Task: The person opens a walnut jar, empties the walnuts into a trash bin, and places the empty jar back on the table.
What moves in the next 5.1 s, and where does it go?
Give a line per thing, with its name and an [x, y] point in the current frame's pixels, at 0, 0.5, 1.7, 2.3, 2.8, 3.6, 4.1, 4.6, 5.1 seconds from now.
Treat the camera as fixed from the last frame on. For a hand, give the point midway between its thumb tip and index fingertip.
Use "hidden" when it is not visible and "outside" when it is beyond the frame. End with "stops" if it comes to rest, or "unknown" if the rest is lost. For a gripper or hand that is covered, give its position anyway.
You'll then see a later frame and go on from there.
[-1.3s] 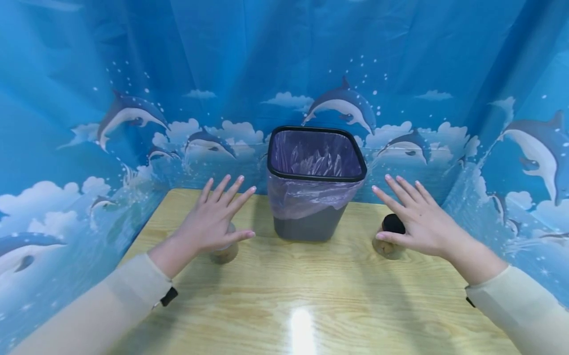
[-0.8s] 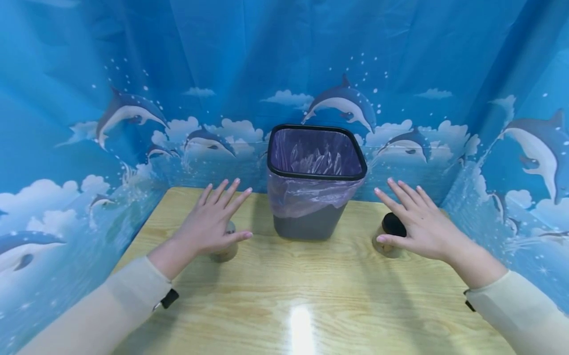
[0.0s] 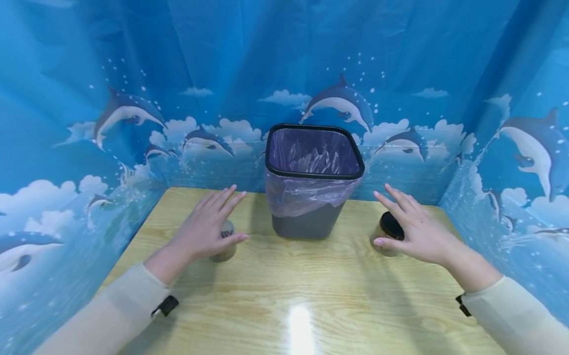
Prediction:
left hand: [244, 214] [242, 216] [237, 219] [230, 221] [223, 221] [215, 223] [213, 228] stops

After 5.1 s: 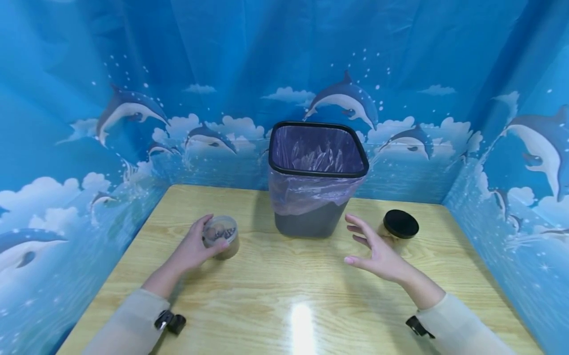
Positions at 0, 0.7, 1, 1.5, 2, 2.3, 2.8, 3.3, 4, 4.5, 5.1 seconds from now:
clear plastic walnut jar: [224, 242] [223, 241] [223, 241] [226, 243] [228, 244] [231, 244] [234, 244] [240, 245] [248, 247] [255, 248] [262, 248]
clear plastic jar lid: [220, 230] [219, 229] [219, 229] [222, 232] [224, 233] [226, 233] [230, 233] [236, 235] [243, 236] [251, 236] [257, 237]
left hand: [217, 228] [217, 228] [217, 228] [220, 231] [222, 232] [223, 232] [227, 233] [233, 234] [241, 236] [249, 236] [255, 237]
right hand: [346, 237] [336, 239] [335, 239] [334, 240] [329, 241] [325, 242] [319, 242] [315, 242] [306, 243] [304, 242] [302, 240]

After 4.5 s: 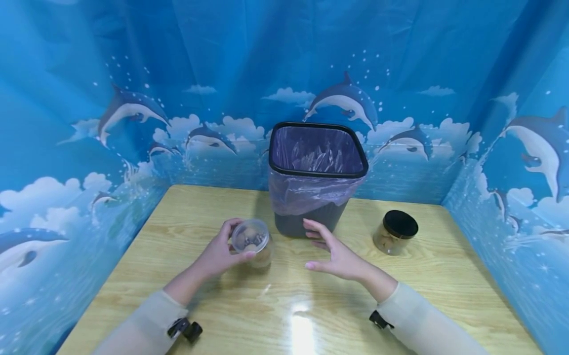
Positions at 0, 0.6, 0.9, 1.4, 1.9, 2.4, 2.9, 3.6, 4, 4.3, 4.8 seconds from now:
clear plastic walnut jar: [255, 248] [262, 248] [266, 248] [270, 247] [271, 246] [274, 246] [279, 244] [282, 244] [283, 244] [283, 245] [289, 245]
clear plastic jar lid: [251, 236] [257, 237] [260, 238] [264, 237] [265, 237] [267, 237] [271, 236] [272, 236] [272, 236] [272, 237] [277, 238]
left hand: [249, 236] [255, 237] [259, 238] [261, 237] [262, 237] [265, 237] [269, 237] [269, 236] [269, 236] [270, 237] [274, 239]
right hand: [304, 242] [302, 240] [301, 240] [298, 241] [294, 240] stops

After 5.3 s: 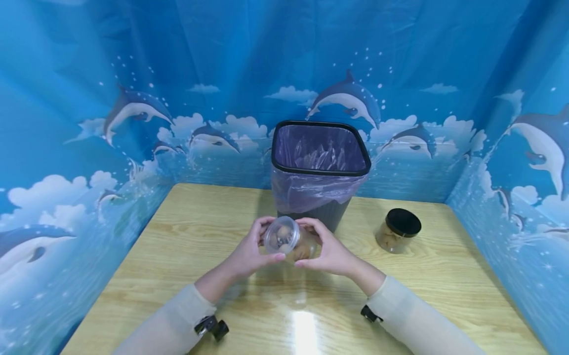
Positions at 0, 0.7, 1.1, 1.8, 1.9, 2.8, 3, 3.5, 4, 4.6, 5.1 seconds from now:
left hand: [279, 236] [285, 236] [289, 242] [293, 242] [293, 243] [294, 243] [294, 242] [294, 241] [292, 248] stops
right hand: [295, 242] [298, 243] [299, 246] [304, 248] [303, 248] [301, 248] [301, 249] [303, 248] [303, 251] [300, 252] [297, 252]

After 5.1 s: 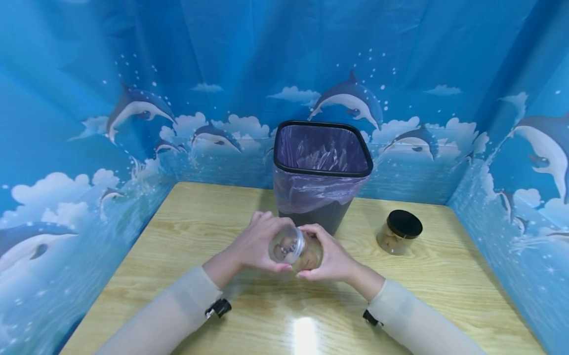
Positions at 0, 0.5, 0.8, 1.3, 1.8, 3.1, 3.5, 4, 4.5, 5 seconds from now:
clear plastic walnut jar: [300, 250] [299, 249] [299, 249] [299, 245] [302, 243] [307, 244] [309, 243] stops
clear plastic jar lid: [286, 245] [287, 243] [286, 243] [287, 238] [291, 236] [292, 240] stops
right hand: [298, 252] [299, 252] [297, 250] [298, 247] [303, 246] [308, 248] [310, 245] [312, 245] stops

